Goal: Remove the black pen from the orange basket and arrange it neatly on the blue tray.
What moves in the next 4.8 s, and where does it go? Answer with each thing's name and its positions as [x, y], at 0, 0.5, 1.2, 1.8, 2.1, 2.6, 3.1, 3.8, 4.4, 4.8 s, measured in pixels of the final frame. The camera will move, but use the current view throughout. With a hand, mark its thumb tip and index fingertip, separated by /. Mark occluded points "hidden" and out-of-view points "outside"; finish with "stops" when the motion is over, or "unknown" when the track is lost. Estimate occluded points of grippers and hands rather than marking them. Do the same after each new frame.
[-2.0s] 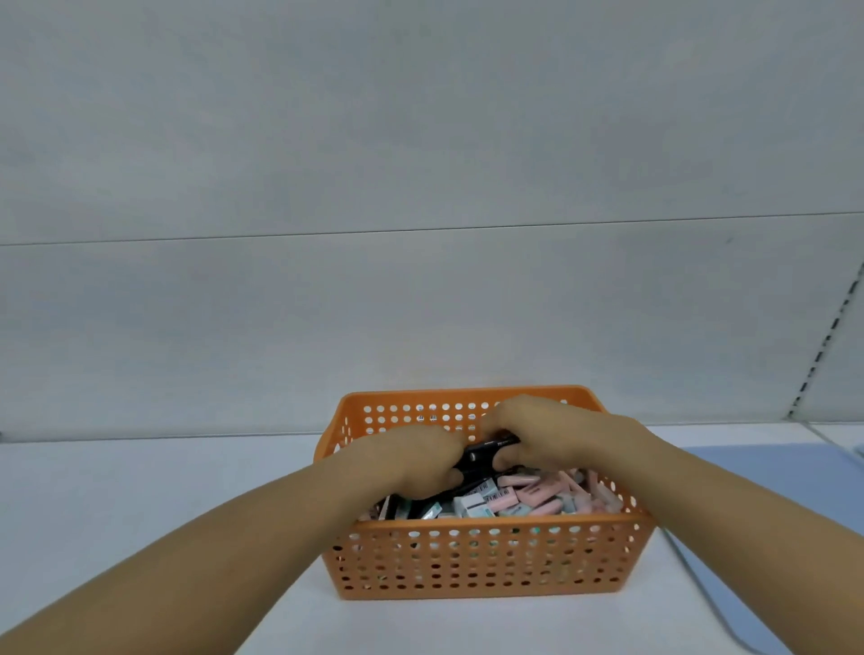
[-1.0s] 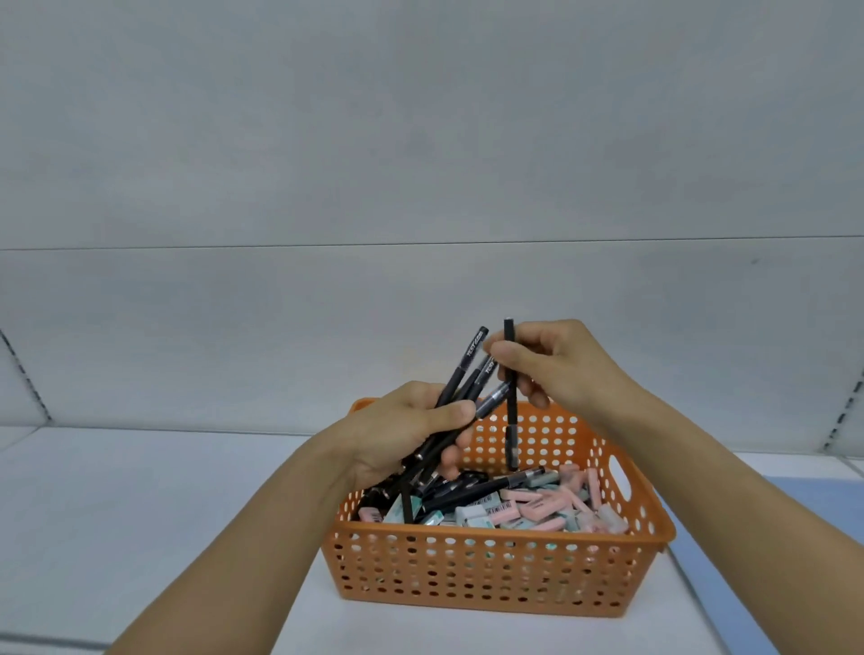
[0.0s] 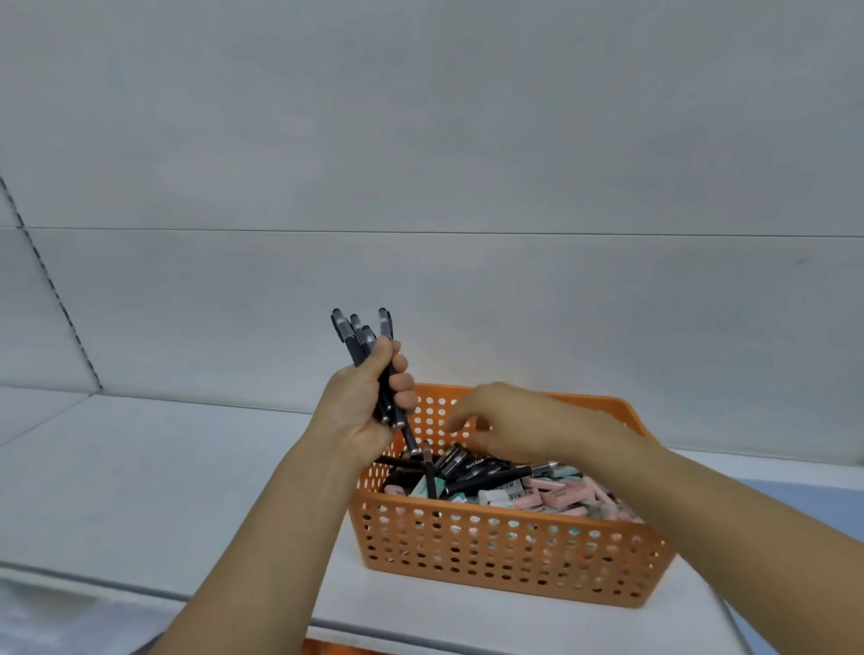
bunch of black pens: [378, 375] [361, 395] [388, 393] [399, 394] [385, 391] [411, 395] [406, 372] [585, 405] outside outside
left hand: [392, 335]/[406, 347] [394, 353]/[396, 370] [411, 365]/[421, 377] [428, 356]/[429, 385] [422, 360]/[418, 384] [431, 344]/[454, 361] [438, 335]/[456, 342] [595, 417]/[611, 455] outside outside
right hand: [468, 432]/[441, 427] [472, 466]/[477, 470] [457, 412]/[458, 427] [473, 466]/[466, 456] [475, 452]/[479, 456] [457, 396]/[433, 380] [529, 359]/[473, 353] [519, 354]/[515, 379] outside outside

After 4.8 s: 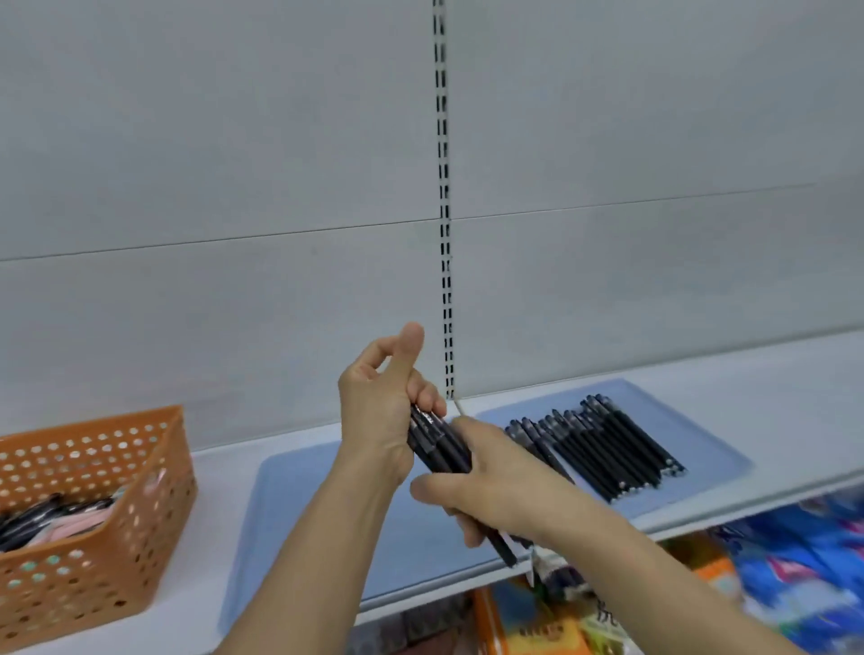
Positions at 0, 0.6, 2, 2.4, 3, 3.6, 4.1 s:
bunch of black pens: [462, 475] [535, 468] [530, 447] stops
left hand: [422, 323]/[415, 348] [595, 528]/[563, 476] [21, 531]/[60, 513] outside outside/[8, 537] outside outside
right hand: [415, 483]/[439, 468] [604, 435]/[632, 433] [134, 482]/[134, 462] outside/[10, 496] [42, 510]/[54, 506] outside outside

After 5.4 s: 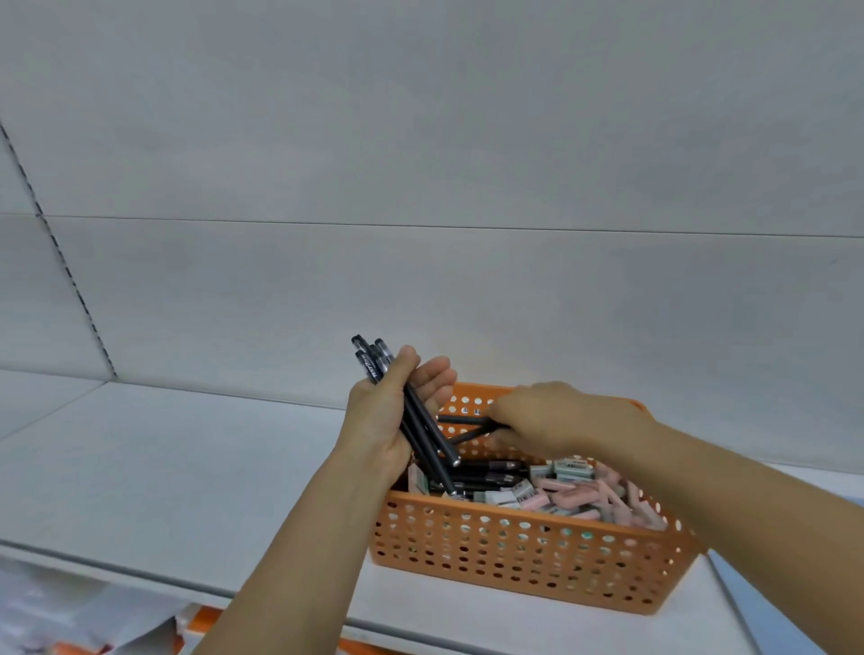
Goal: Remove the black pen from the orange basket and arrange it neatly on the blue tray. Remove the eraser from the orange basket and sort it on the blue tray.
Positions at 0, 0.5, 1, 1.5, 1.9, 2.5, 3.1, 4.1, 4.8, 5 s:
bunch of black pens: [408, 415] [458, 412] [462, 401] [448, 362] [484, 368] outside outside outside stops
left hand: [419, 350]/[431, 364] [507, 374]/[505, 405] [497, 359]/[506, 374] [476, 323]/[481, 322] [501, 327]/[535, 339] outside outside outside outside [624, 495]/[627, 504]
right hand: [484, 436]/[495, 436] [487, 418]/[493, 346] [492, 298]/[474, 283] [541, 357]/[471, 351] [506, 433]/[507, 365] outside outside outside outside [695, 465]/[674, 447]

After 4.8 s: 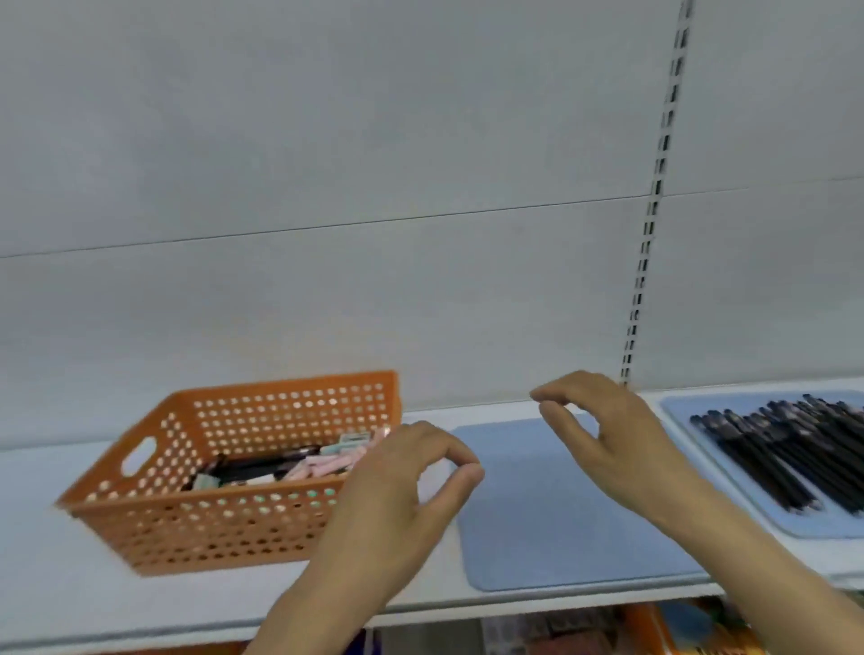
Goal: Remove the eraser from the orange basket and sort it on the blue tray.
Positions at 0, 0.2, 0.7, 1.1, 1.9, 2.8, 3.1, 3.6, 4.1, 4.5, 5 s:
handful of pink and green erasers: [331, 459] [331, 459] [335, 466] [335, 468] [315, 399] [614, 467] [611, 472] [612, 465] [584, 471] [584, 471] [612, 459]
green and white eraser: hidden hidden hidden hidden hidden [618, 504] [618, 504] [616, 498] [494, 437] [496, 439] [485, 440]
green and white eraser: hidden hidden hidden hidden hidden hidden [633, 482] [626, 476] [540, 421] [530, 433] [530, 432]
left hand: [482, 467]/[480, 474] [299, 452]/[301, 459] [309, 491]/[332, 452] [319, 474]/[325, 463] [293, 385]/[305, 395] [583, 439]/[588, 423] [573, 479]/[595, 440] [634, 510]/[592, 494] [501, 440]/[491, 431] [491, 433]/[493, 420] [617, 474]/[598, 438]
right hand: [547, 404]/[531, 398] [377, 414]/[370, 404] [349, 480]/[322, 449] [321, 492]/[321, 462] [298, 409]/[307, 395] [613, 430]/[620, 443] [617, 453]/[612, 435] [627, 483]/[633, 464] [552, 431]/[554, 416] [544, 428]/[540, 422] [638, 457]/[637, 438]

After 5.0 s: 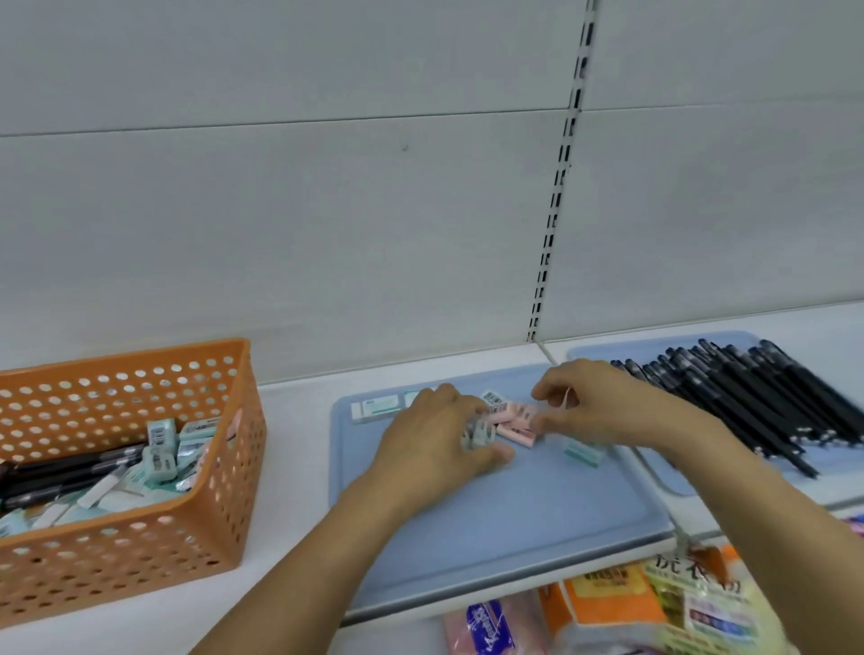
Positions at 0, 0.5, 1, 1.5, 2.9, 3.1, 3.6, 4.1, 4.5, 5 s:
orange perforated basket: [124, 479] [124, 479] [124, 479] [124, 479] [124, 479] [124, 479] [46, 463] [2, 457] [54, 421] [29, 424]
handful of pink and green erasers: [505, 423] [517, 417] [537, 402] stops
green and white eraser: [583, 451] [583, 451] [583, 451] [591, 481] [370, 424] stops
handful of green and white erasers: hidden hidden hidden hidden hidden hidden outside outside outside [46, 456]
left hand: [505, 444]/[490, 402] [517, 445]/[513, 392] [532, 415]/[519, 375] [578, 487]/[570, 456] [22, 406]/[48, 354] outside outside outside outside [133, 469]/[114, 405]
right hand: [530, 422]/[531, 399] [528, 427]/[522, 397] [563, 405]/[566, 381] [563, 423]/[576, 420] [252, 365]/[245, 340] [200, 364]/[250, 341] [191, 350]/[184, 321] [187, 344]/[167, 311] [204, 327]/[220, 274] [122, 465]/[89, 417]

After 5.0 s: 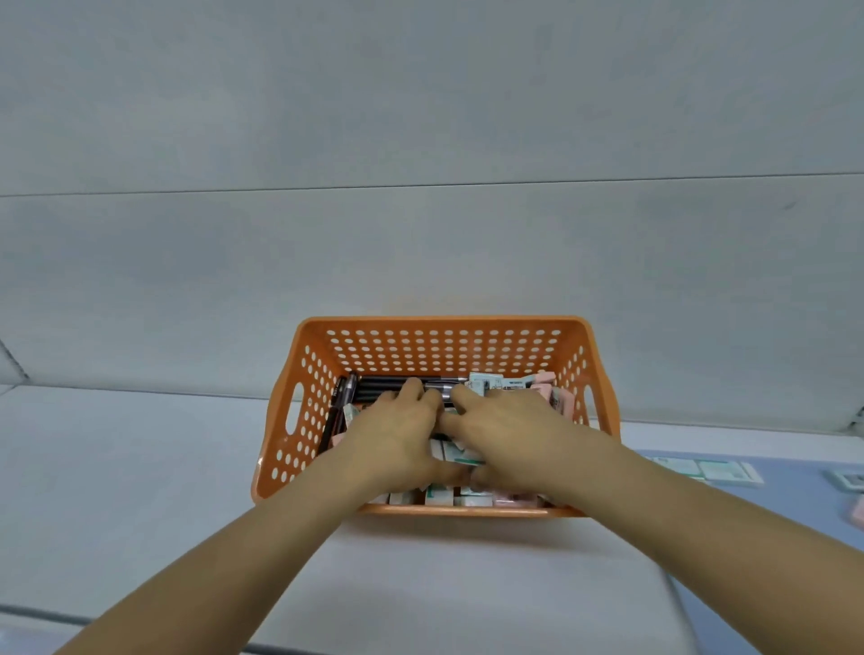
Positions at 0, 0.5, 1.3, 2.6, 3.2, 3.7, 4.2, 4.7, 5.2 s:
handful of green and white erasers: [454, 450] [464, 426] [792, 479] [779, 515] [708, 503] [699, 500] [699, 500] [699, 500] hidden
green and white eraser: hidden hidden hidden outside outside outside [710, 538] [831, 566] hidden
left hand: [469, 474]/[440, 409] [459, 430]/[452, 430] [744, 451]/[775, 446] [736, 518]/[742, 485] [704, 515]/[687, 465] outside [710, 537]/[706, 505] [823, 551]/[805, 503] [482, 480]/[473, 415]
right hand: [458, 467]/[433, 416] [470, 433]/[451, 413] [792, 481]/[783, 485] [818, 526]/[797, 495] [766, 523]/[746, 488] outside/[854, 537] outside [750, 478]/[737, 472] [511, 442]/[494, 402]

